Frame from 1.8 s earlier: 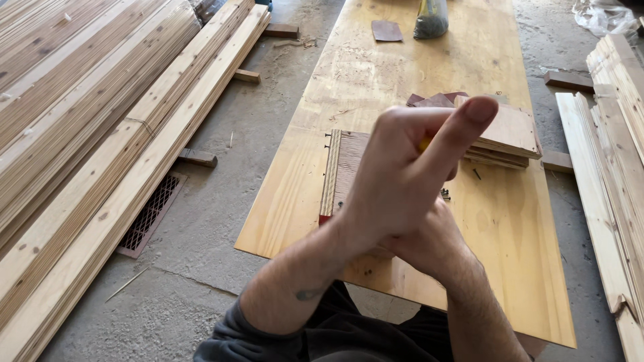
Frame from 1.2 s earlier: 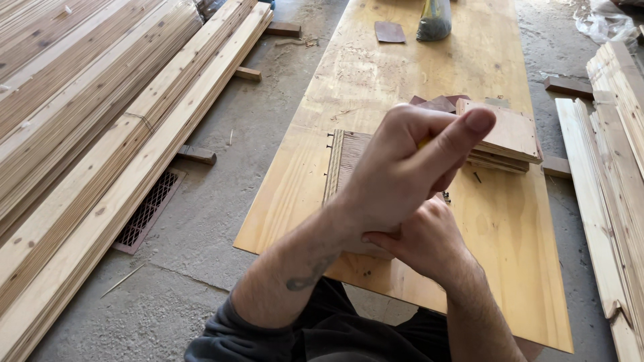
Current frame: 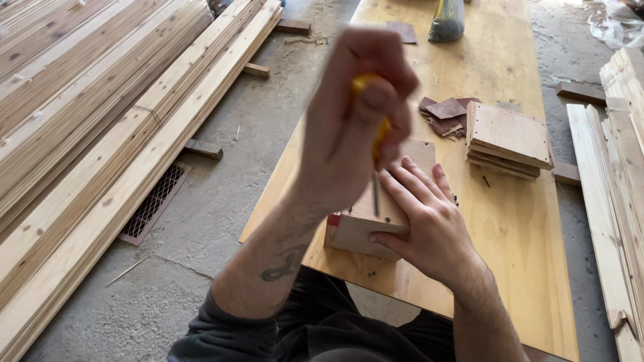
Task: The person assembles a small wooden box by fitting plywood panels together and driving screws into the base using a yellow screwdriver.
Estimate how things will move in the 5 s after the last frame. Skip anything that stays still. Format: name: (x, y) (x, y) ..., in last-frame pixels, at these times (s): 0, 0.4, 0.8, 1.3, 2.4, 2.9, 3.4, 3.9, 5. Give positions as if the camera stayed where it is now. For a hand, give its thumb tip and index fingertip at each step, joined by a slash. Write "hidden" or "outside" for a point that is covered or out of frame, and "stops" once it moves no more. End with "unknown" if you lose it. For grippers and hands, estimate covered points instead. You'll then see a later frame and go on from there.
yellow screwdriver: (374, 141) (341, 141) (333, 167) (339, 167) (365, 150) (343, 151) (361, 144) (364, 150) (370, 146)
left hand: (393, 87)/(415, 77) (333, 76)/(354, 114) (337, 71)/(356, 115) (357, 76)/(370, 116) (381, 101)/(413, 122) (349, 77)/(385, 106) (386, 89)/(412, 104) (386, 99)/(421, 124) (397, 99)/(418, 112)
right hand: (372, 238)/(388, 185) (370, 237)/(381, 171) stops

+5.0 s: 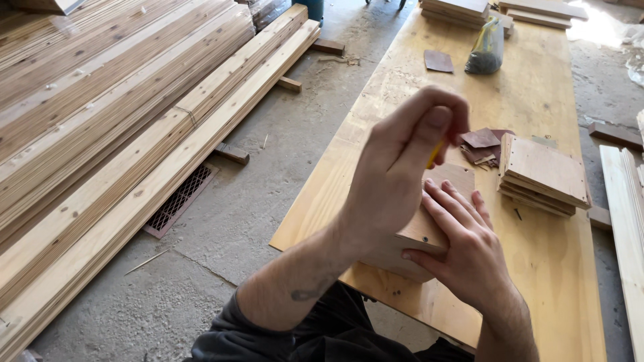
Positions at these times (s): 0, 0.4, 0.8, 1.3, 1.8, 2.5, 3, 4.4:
yellow screwdriver: (431, 163) (426, 169) (442, 178) (444, 178) (439, 154) (419, 163) (421, 163) (402, 160)
left hand: (465, 123)/(482, 137) (471, 142)/(452, 175) (486, 115)/(452, 177) (469, 109)/(462, 164) (448, 96)/(468, 130) (412, 99)/(433, 125) (429, 111)/(456, 134) (379, 108)/(413, 138)
right hand: (405, 250)/(422, 190) (404, 252)/(421, 194) (404, 251)/(419, 194) (402, 252)/(421, 204) (402, 249)/(415, 193) (394, 250)/(415, 186) stops

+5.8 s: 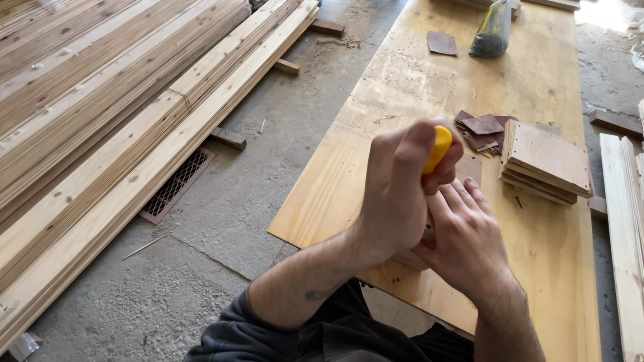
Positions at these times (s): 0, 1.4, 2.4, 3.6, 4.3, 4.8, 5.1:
small plywood box: (416, 213) (432, 206) (432, 206) (432, 206) (428, 205) stops
left hand: (424, 127)/(446, 170) (463, 166)/(462, 148) (437, 175)/(432, 165) (439, 186)/(454, 182) (412, 233)/(414, 186) stops
right hand: (399, 242)/(421, 186) (537, 125)/(509, 71) (438, 137)/(437, 106) (433, 156)/(423, 144) (399, 180)/(394, 154) (449, 161)/(409, 148) (412, 160)/(409, 143)

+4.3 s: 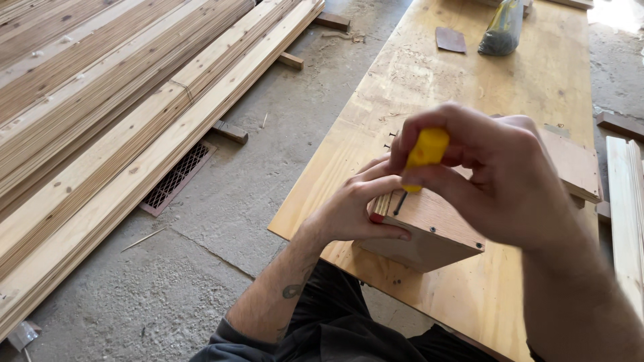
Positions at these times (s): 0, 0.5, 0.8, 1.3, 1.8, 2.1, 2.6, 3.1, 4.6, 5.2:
yellow screwdriver: (419, 171) (423, 177) (421, 170) (419, 179) (418, 170) (419, 176) (422, 188) hidden (421, 189) (411, 190)
left hand: (409, 237)/(412, 188) (410, 235)/(417, 184) (410, 236)/(414, 186) (410, 234)/(414, 184) (353, 193)/(401, 123) (467, 145)/(475, 143) (493, 122)/(448, 176) (445, 96)/(435, 157) (465, 177)/(409, 198) (475, 155)/(414, 178)
right hand: (395, 185)/(392, 158) (449, 168)/(407, 152) (410, 165)/(407, 146) (430, 175)/(399, 170) (396, 172)/(420, 129) (418, 183)/(429, 179) (400, 259)/(407, 179) (398, 255)/(413, 193) (399, 254)/(403, 183) (401, 254)/(409, 181)

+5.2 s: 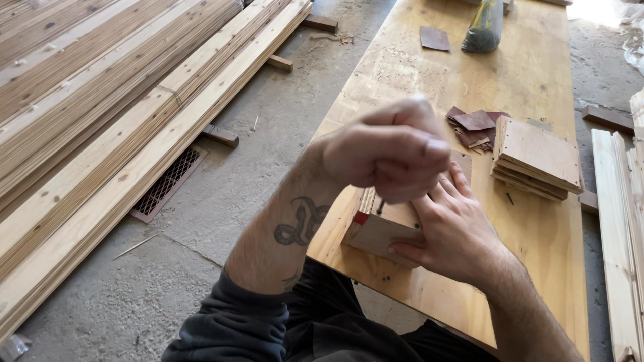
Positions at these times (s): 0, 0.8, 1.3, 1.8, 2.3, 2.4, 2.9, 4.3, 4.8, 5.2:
yellow screwdriver: (392, 183) (395, 184) (397, 181) (409, 176) (400, 181) hidden hidden (476, 280) (458, 247) (463, 208)
small plywood box: (404, 206) (404, 209) (403, 208) (408, 209) (404, 208) (405, 207) (406, 207) (419, 197) (410, 187) (389, 178)
left hand: (451, 146)/(396, 172) (457, 179)/(408, 206) (468, 108)/(431, 157) (461, 106)/(463, 146) (483, 131)/(448, 173) (479, 106)/(446, 153) (478, 122)/(443, 166) (357, 171)/(372, 177) (360, 139)/(371, 138) (365, 210)/(341, 161)
right hand: (393, 250)/(398, 178) (395, 248)/(394, 190) (391, 248)/(395, 174) (387, 246)/(395, 190) (390, 249)/(398, 173) (391, 247)/(397, 178) (392, 246)/(400, 184) (495, 271)/(468, 283) (464, 244)/(439, 251) (473, 205)/(452, 215)

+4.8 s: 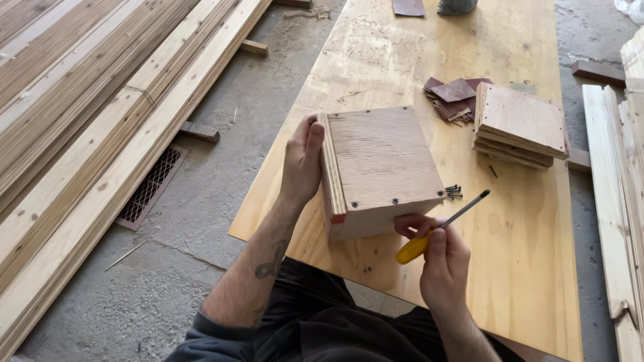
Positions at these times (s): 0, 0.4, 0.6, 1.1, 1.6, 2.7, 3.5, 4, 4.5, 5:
yellow screwdriver: (436, 231) (442, 187) (444, 195) (441, 171) (426, 246) (407, 245) (401, 222) (403, 218) (402, 214) (398, 218)
small plywood box: (378, 173) (357, 165) (355, 163) (348, 160) (350, 156) (357, 140) (366, 128) stops
left hand: (320, 124)/(337, 121) (334, 202)/(302, 152) (326, 213)/(291, 177) (345, 229)/(333, 209) (374, 251)/(397, 177) (383, 201)/(388, 151) (382, 173)/(381, 132) (381, 161)/(378, 132) (383, 164)/(379, 131) (378, 155)/(377, 132)
right hand: (441, 227)/(417, 236) (452, 183)/(431, 196) (443, 188)/(424, 201) (441, 167)/(421, 177) (424, 267)/(426, 243) (418, 262)/(425, 245) (408, 252)/(409, 223) (413, 226)/(410, 221) (420, 219)/(396, 223) (413, 221)/(388, 240)

